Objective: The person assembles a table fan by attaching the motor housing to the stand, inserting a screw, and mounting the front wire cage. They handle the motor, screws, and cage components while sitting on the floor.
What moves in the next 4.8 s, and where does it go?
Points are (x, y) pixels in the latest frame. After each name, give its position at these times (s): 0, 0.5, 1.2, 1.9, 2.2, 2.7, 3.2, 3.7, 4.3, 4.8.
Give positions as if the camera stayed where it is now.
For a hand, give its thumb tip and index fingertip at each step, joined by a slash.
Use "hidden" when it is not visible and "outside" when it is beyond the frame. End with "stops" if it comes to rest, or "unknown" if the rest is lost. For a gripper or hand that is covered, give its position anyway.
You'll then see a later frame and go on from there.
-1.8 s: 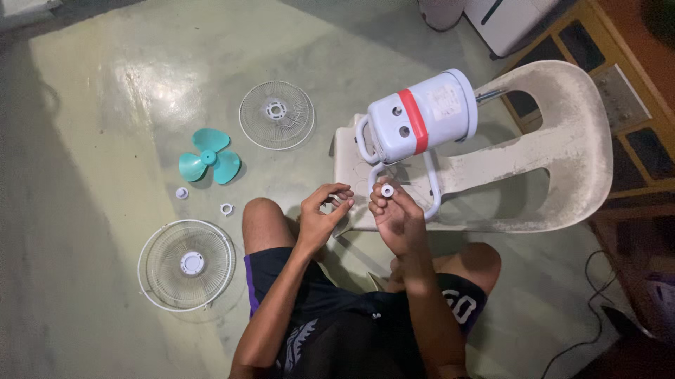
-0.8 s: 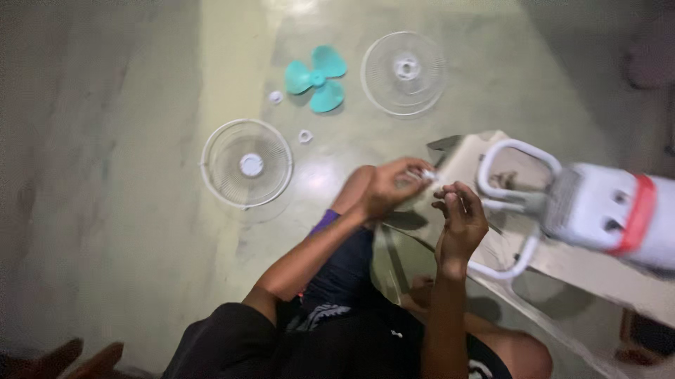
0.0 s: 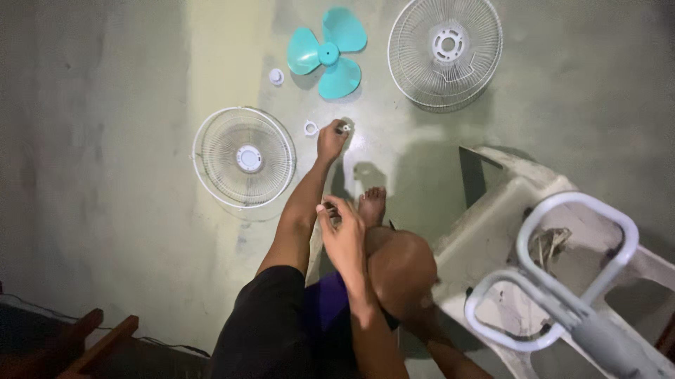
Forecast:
small white plastic knob: (345, 128) (309, 104) (296, 95) (313, 95) stops
white motor cover with red stripe: (659, 368) (659, 368) (659, 368) (659, 368) (659, 368) (659, 368) outside outside outside outside
fan motor on white tubular stand: (564, 300) (564, 300) (564, 300) (564, 300) (564, 300) (564, 300) (564, 300) (612, 277) (622, 307) (637, 329)
left hand: (347, 133)/(344, 123) (313, 104)/(309, 97) (299, 95)/(287, 84) (363, 199)/(362, 185) (363, 207)/(364, 196) (482, 325)/(490, 311) outside outside outside outside
right hand: (320, 208)/(325, 199) (336, 194)/(339, 186) (334, 188)/(339, 181) (359, 189)/(361, 183) (375, 213)/(377, 201) (532, 376)/(534, 358) outside outside outside outside

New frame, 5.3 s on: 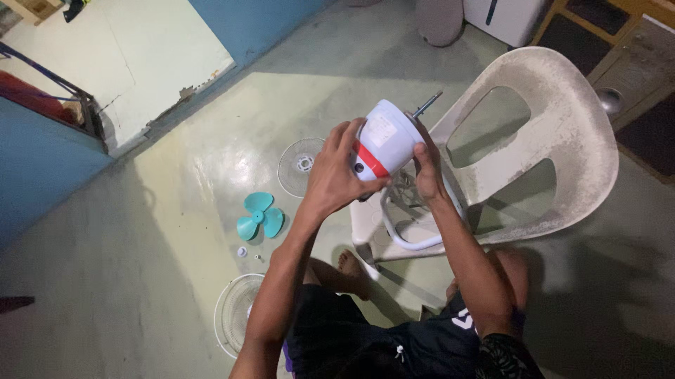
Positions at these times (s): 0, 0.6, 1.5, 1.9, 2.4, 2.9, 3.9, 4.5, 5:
white motor cover with red stripe: (382, 142) (368, 157) (350, 174) (332, 191) (318, 212) (327, 232) (343, 238) (328, 207) (334, 201)
fan motor on white tubular stand: (409, 195) (406, 195) (398, 143) (388, 149) (390, 164) stops
left hand: (385, 187)/(357, 121) (377, 197)/(323, 153) (365, 209)/(302, 174) (344, 227)/(291, 189) (294, 245)/(314, 219) (287, 247)/(322, 224) (299, 242)/(326, 228) (315, 247)/(291, 209) (342, 242)/(283, 205)
right hand: (422, 145)/(408, 117) (419, 150)/(408, 121) (424, 148)/(410, 120) (427, 148)/(415, 121) (439, 171)/(438, 153) (397, 248)/(395, 245) (396, 247)/(394, 243) (396, 238)/(395, 235) (395, 238)/(394, 234)

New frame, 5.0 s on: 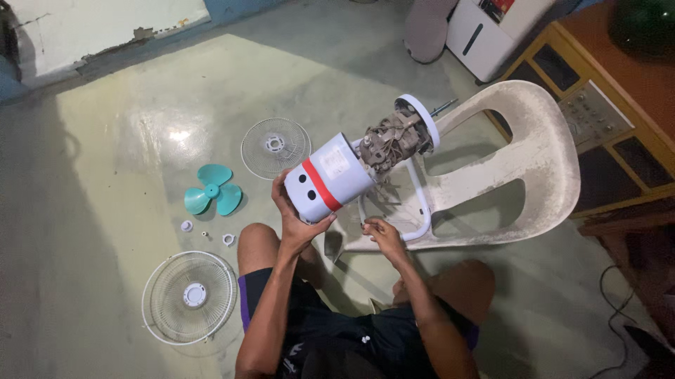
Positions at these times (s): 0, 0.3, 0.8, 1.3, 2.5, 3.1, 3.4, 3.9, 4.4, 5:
white motor cover with red stripe: (327, 179) (316, 180) (260, 197) (315, 199) (403, 218) (399, 207) stops
left hand: (335, 219)/(281, 173) (324, 216)/(270, 177) (266, 225)/(219, 201) (298, 212)/(301, 203) (402, 227)/(372, 214) (387, 185)/(371, 158) (393, 181)/(378, 161) (399, 165)/(399, 141) (408, 163)/(404, 142) (404, 158)/(398, 138)
right hand: (368, 226)/(366, 222) (370, 224)/(368, 219) (413, 203)/(422, 188) (469, 137)/(484, 108) (443, 116)/(436, 105) (402, 114)/(403, 98) (413, 107)/(411, 98) (416, 109)/(417, 98) (436, 108)/(429, 101) (471, 114)/(463, 100)

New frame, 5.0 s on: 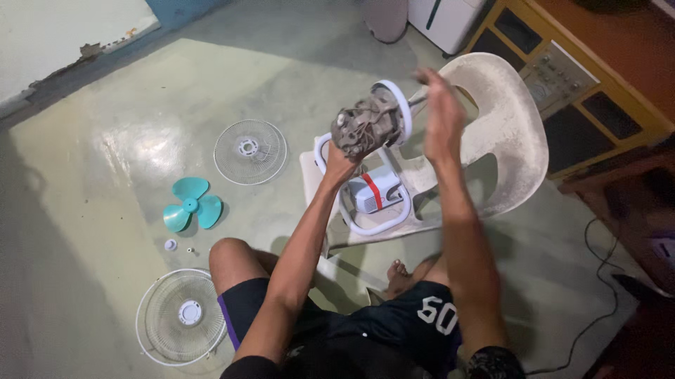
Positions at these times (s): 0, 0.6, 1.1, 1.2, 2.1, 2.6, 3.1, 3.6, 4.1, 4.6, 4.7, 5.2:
white motor cover with red stripe: (377, 189) (376, 186) (376, 183) (377, 185) (376, 210) (317, 199) (285, 140) (297, 145) (317, 140) (330, 131) (331, 131) (349, 122)
fan motor on white tubular stand: (366, 131) (368, 127) (373, 127) (373, 127) (373, 127) (373, 127) (373, 127) (374, 124) (383, 115) (388, 150) (388, 150) (392, 159)
left hand: (374, 144)/(366, 123) (366, 160)/(359, 144) (341, 225)/(339, 213) (343, 230)/(342, 220) (358, 236)/(342, 196) (320, 240)/(276, 192) (277, 182)/(244, 128) (293, 186)/(255, 131) (316, 183)/(273, 124) (329, 174)/(283, 117) (331, 172)/(285, 116) (348, 165)/(301, 109)
right hand: (431, 92)/(424, 77) (390, 187)/(396, 181) (395, 174)/(393, 184) (395, 174)/(395, 182) (415, 228)/(407, 224) (411, 209)/(405, 198) (431, 136)/(436, 117) (401, 124)/(403, 102) (396, 125)/(398, 104) stops

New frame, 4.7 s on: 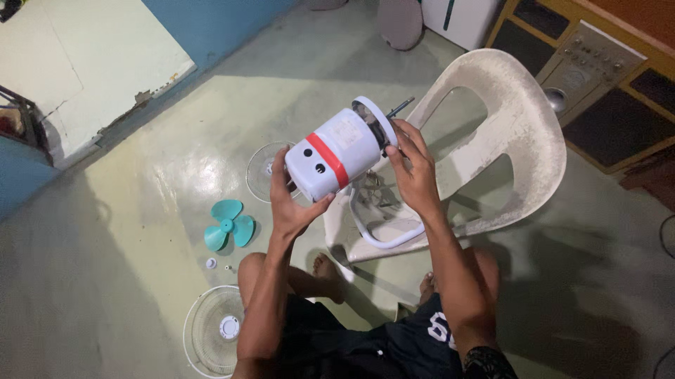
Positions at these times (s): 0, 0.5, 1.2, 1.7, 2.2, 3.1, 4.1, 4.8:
white motor cover with red stripe: (332, 156) (348, 146) (353, 147) (357, 144) (361, 146) (357, 149) (364, 158) (382, 162)
fan motor on white tubular stand: (378, 174) (382, 183) (375, 196) (392, 183) (387, 192) (357, 208) (319, 214) (316, 210)
left hand: (332, 196)/(285, 147) (349, 189)/(301, 139) (350, 200)/(305, 143) (343, 197)/(306, 141) (351, 196)/(310, 145) (358, 208)/(305, 145) (359, 222)/(319, 149) (357, 203)/(368, 157)
right hand: (390, 147)/(390, 125) (391, 149)/(392, 126) (393, 151)/(397, 130) (363, 254)/(361, 251) (339, 352)/(330, 345) (414, 140)/(419, 122) (400, 120)/(396, 102) (404, 125)/(403, 110)

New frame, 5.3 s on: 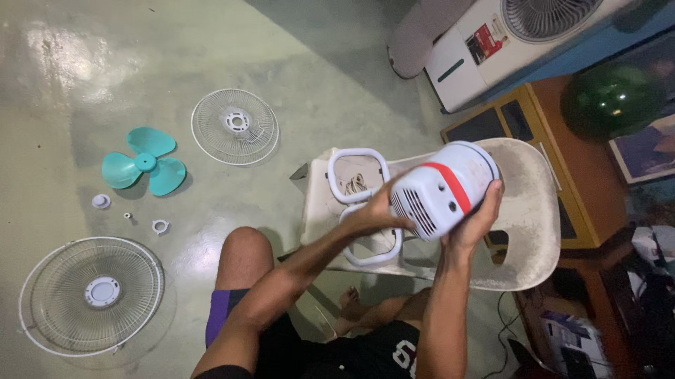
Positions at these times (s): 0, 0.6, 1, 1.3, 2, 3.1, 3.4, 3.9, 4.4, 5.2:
white motor cover with red stripe: (443, 192) (459, 208) (463, 214) (458, 213) (449, 192) (411, 157) (409, 160) (398, 154) (405, 159) (425, 154)
fan motor on white tubular stand: (369, 197) (367, 211) (362, 208) (359, 208) (365, 202) (375, 201) (372, 204) (382, 204) (388, 209) (362, 190)
left hand: (412, 231)/(414, 172) (449, 270)/(420, 187) (428, 259)/(419, 177) (421, 260)/(416, 171) (398, 229)/(427, 156) (361, 149)/(388, 148) (359, 153)/(387, 154) (355, 151)/(378, 146) (388, 186)/(378, 124) (297, 155)/(296, 124)
right hand: (499, 186)/(486, 166) (500, 180)/(465, 167) (508, 184)/(474, 170) (503, 185)/(470, 171) (515, 188)/(490, 167) (474, 186)/(467, 177) (477, 189)/(470, 178) (465, 185)/(461, 174) (459, 182)/(476, 157) (407, 221)/(418, 209)

